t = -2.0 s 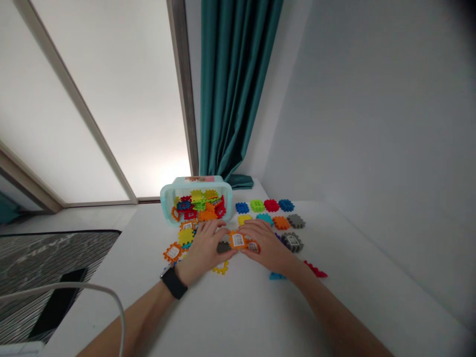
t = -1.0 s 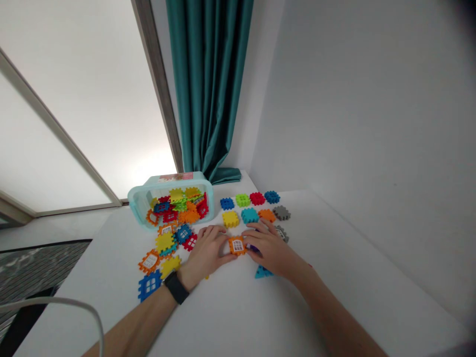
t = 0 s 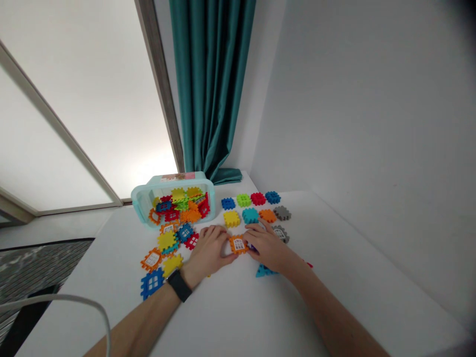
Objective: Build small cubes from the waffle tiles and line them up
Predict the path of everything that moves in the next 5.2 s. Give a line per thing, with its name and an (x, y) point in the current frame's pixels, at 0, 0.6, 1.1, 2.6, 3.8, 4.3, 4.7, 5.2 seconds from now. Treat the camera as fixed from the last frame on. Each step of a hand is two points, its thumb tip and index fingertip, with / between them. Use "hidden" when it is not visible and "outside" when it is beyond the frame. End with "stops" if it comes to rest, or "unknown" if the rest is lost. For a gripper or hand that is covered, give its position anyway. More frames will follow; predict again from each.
solid yellow waffle tile: (167, 240) (167, 240) (167, 240) (167, 240) (171, 243) (172, 242) (171, 246) (173, 251)
left hand: (236, 256)/(231, 242) (234, 257)/(231, 242) (234, 256)/(230, 242) (211, 244)/(213, 238) (163, 257)/(163, 250) (161, 255)/(159, 253) (159, 260)/(157, 257) (162, 263)/(159, 260)
right hand: (249, 247)/(243, 246) (247, 249)/(243, 247) (247, 248)/(245, 249) (242, 242)/(238, 243) (186, 263)/(178, 256) (187, 249)/(179, 244) (184, 253)/(169, 243) (182, 260)/(169, 250)

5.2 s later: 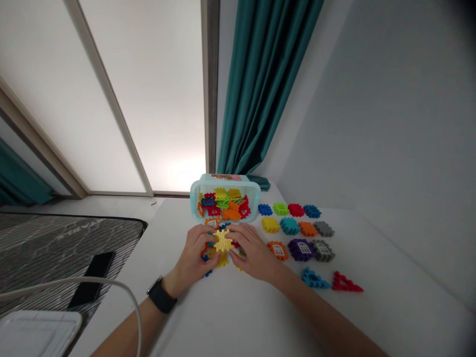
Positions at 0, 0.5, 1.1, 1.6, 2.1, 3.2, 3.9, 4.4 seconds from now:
solid yellow waffle tile: (222, 242) (226, 247) (231, 251) (230, 252) (228, 248) (228, 248) (232, 255) (232, 257)
left hand: (217, 249)/(216, 246) (218, 256)/(220, 252) (219, 250)/(222, 246) (227, 264)/(226, 243) (222, 257)/(222, 237) (223, 259)/(222, 238) (225, 250)/(224, 257) (226, 251)/(224, 250)
right hand: (233, 251)/(224, 240) (234, 249)/(227, 232) (232, 256)/(229, 238) (236, 251)/(233, 237) (243, 254)/(233, 244) (240, 257)/(230, 249) (237, 250)/(234, 254) (236, 251)/(234, 256)

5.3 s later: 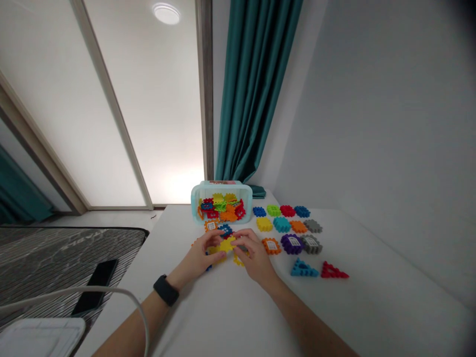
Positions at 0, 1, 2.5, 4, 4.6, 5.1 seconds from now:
solid yellow waffle tile: (227, 245) (225, 242) (231, 239) (264, 222) stops
left hand: (227, 254)/(224, 234) (221, 252)/(220, 235) (228, 249)/(226, 232) (257, 230)/(260, 224) (258, 233)/(260, 227) (259, 234)/(262, 227)
right hand: (235, 247)/(231, 248) (231, 255)/(226, 250) (237, 249)/(230, 238) (271, 226)/(267, 221) stops

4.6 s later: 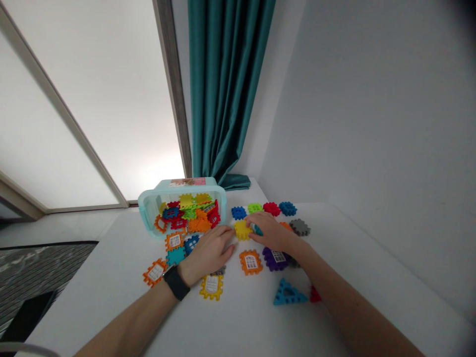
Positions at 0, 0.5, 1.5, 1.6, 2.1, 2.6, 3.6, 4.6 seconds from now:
right hand: (251, 235)/(247, 230) (252, 237)/(247, 231) (248, 238)/(247, 231) (249, 238)/(247, 231) (250, 237)/(247, 228) (250, 239)/(239, 219) stops

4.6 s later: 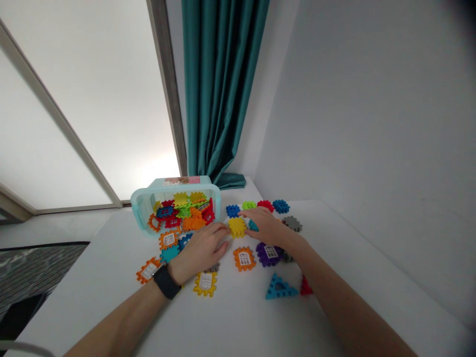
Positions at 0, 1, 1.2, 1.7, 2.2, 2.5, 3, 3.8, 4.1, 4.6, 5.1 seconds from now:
solid turquoise waffle tile: (170, 254) (170, 254) (169, 256) (167, 257) (155, 253) (149, 249) (141, 249) (152, 259) (155, 258) (135, 273) (135, 273)
orange waffle tile with white window: hidden hidden hidden hidden (107, 299) (107, 299) (107, 299) (120, 314) (128, 309) (105, 299) (60, 317)
left hand: (227, 244)/(233, 236) (169, 253)/(177, 246) (168, 261)/(175, 248) (168, 266)/(172, 252) (157, 255)/(163, 252) (145, 245)/(150, 250) (137, 243)/(147, 245) (155, 255)/(156, 250) (157, 258)/(159, 252) (160, 259)/(165, 253) (164, 265)/(166, 255)
right hand: (246, 232)/(236, 218) (198, 255)/(192, 247) (195, 259)/(190, 252) (193, 267)/(184, 260) (192, 267)/(183, 257) (192, 265)/(184, 259) (184, 267)/(177, 263) (184, 283)/(172, 282) (182, 285)/(172, 277) (183, 268)/(174, 260) (178, 267)/(167, 258)

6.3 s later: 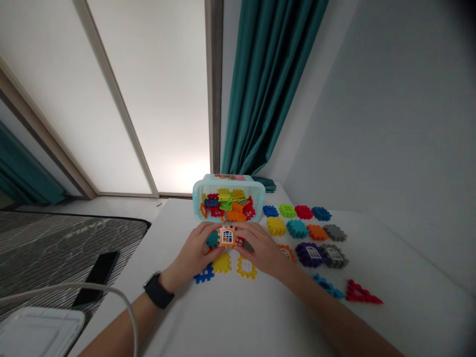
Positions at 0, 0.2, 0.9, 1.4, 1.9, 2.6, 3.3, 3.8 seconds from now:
left hand: (222, 250)/(223, 229) (220, 247)/(221, 229) (221, 246)/(220, 228) (223, 244)/(224, 245) (222, 237)/(224, 234) (221, 237)/(224, 236) (226, 247)/(225, 238) (226, 253)/(225, 245)
right hand: (237, 245)/(232, 238) (237, 246)/(230, 237) (237, 244)/(232, 239) (236, 244)/(233, 244) (230, 239)/(233, 248) (232, 238)/(231, 247) (240, 244)/(232, 245) (235, 251)/(232, 239)

